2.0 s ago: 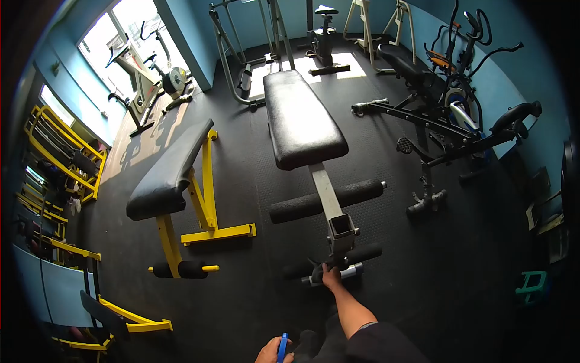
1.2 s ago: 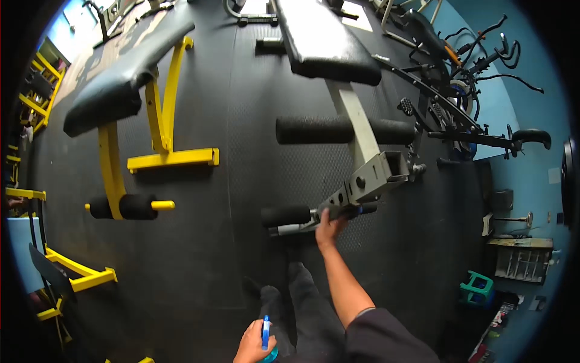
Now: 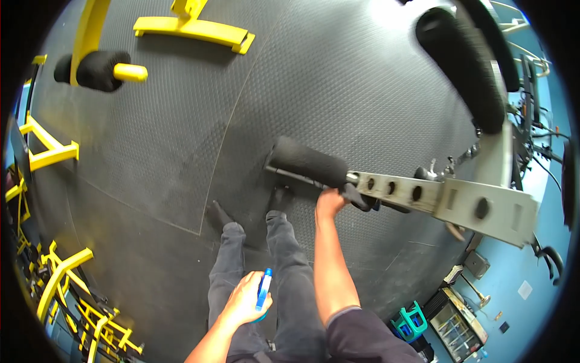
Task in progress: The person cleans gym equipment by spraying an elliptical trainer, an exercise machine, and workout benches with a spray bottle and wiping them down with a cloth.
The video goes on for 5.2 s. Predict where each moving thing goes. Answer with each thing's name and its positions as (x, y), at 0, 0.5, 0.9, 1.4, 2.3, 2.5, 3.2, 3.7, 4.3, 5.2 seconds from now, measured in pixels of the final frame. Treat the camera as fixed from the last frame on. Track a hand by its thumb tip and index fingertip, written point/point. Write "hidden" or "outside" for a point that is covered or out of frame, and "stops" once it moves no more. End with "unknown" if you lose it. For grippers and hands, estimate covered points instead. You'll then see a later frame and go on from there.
blue spray bottle: (261, 298) (245, 276) (236, 270) (224, 286) hidden hidden hidden hidden hidden hidden
blue and gray cleaning cloth: (352, 195) (285, 194) (325, 179) (261, 242) hidden hidden hidden hidden (96, 22) outside
left hand: (269, 297)/(266, 280) (250, 277)/(246, 262) (240, 270)/(236, 257) (230, 288)/(227, 266) unknown
right hand: (337, 181)/(351, 177) (297, 192)/(297, 185) (314, 186)/(315, 170) (265, 246)/(262, 234) unknown

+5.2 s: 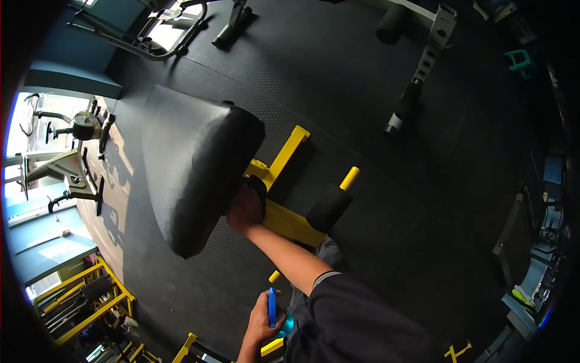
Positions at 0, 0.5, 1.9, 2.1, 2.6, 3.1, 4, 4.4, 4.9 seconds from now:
blue spray bottle: (278, 319) (282, 313) (232, 334) (209, 337) (210, 343) outside (506, 251) (535, 147) (331, 138)
blue and gray cleaning cloth: (252, 191) (311, 245) (255, 196) (294, 219) (282, 315) (416, 342) (503, 173) (468, 62) (361, 1)
left hand: (286, 315)/(277, 294) (288, 309)/(283, 285) (240, 332)/(235, 312) (216, 336)/(211, 318) (219, 345)/(219, 326) outside/(410, 349) (511, 262)/(530, 234) (538, 147)/(536, 103) (325, 108)/(283, 98)
right hand: (232, 209)/(239, 200) (308, 254)/(316, 239) (237, 204)/(246, 182) (287, 230)/(290, 212) (283, 318)/(290, 297) (404, 355)/(408, 343) (478, 188)/(475, 174) (452, 93)/(439, 75) (346, 11)/(327, 2)

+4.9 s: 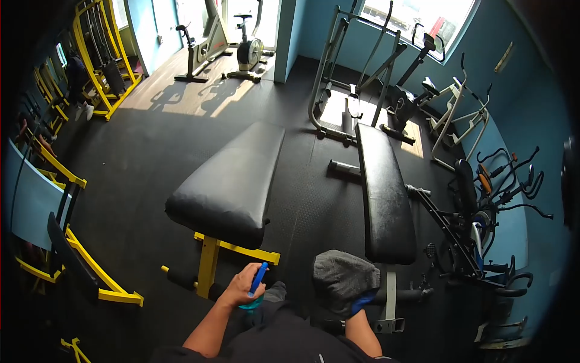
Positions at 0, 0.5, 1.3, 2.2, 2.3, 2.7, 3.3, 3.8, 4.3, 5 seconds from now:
blue spray bottle: (253, 292) (261, 226) (277, 132) (284, 130) (281, 126) (275, 123) (275, 121) (271, 122) (276, 126) (277, 137)
blue and gray cleaning cloth: (345, 281) (367, 207) (314, 87) (298, 116) (294, 123) (273, 132) (261, 128) (258, 134) (284, 141) (261, 131)
left hand: (264, 287)/(264, 269) (271, 220)/(270, 204) (280, 124)/(276, 120) (284, 126)/(281, 128) (282, 124)/(278, 124) (276, 123)/(272, 125) (275, 120)/(272, 123) (272, 121)/(268, 123) (275, 126)/(272, 129) (277, 136)/(272, 139)
right hand: (333, 277)/(338, 264) (346, 198)/(342, 193) (309, 92)/(309, 81) (300, 110)/(296, 114) (294, 122)/(289, 123) (268, 126)/(275, 131) (253, 126)/(256, 129) (251, 135)/(254, 138) (287, 148)/(279, 143) (254, 136)/(252, 130)

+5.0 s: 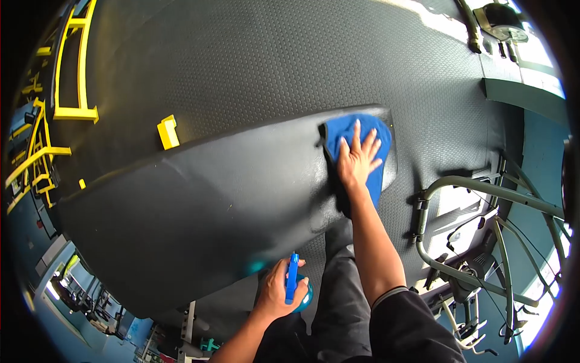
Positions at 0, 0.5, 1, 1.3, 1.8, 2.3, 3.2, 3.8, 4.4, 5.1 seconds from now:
blue spray bottle: (296, 289) (280, 295) (269, 303) (258, 305) (245, 307) (224, 319) (197, 324) (188, 327) (172, 333) (162, 337)
blue and gray cleaning cloth: (359, 156) (338, 138) (331, 144) (314, 218) (305, 224) (267, 228) (187, 241) (227, 255) (232, 252) (200, 209)
left hand: (306, 282)/(300, 265) (292, 291)/(284, 275) (279, 290)/(274, 283) (266, 295)/(258, 283) (253, 295)/(246, 286) (230, 312)/(223, 301) (200, 317)/(194, 308) (191, 321)/(185, 309) (176, 329)/(167, 319) (162, 328)/(155, 319)
right hand: (339, 143)/(357, 124) (305, 122)/(318, 104) (301, 124)/(312, 112) (304, 227)/(309, 211) (290, 248)/(295, 232) (265, 253)/(259, 238) (188, 265)/(177, 245) (225, 279)/(213, 260) (234, 263)/(222, 245) (184, 198)/(172, 175)

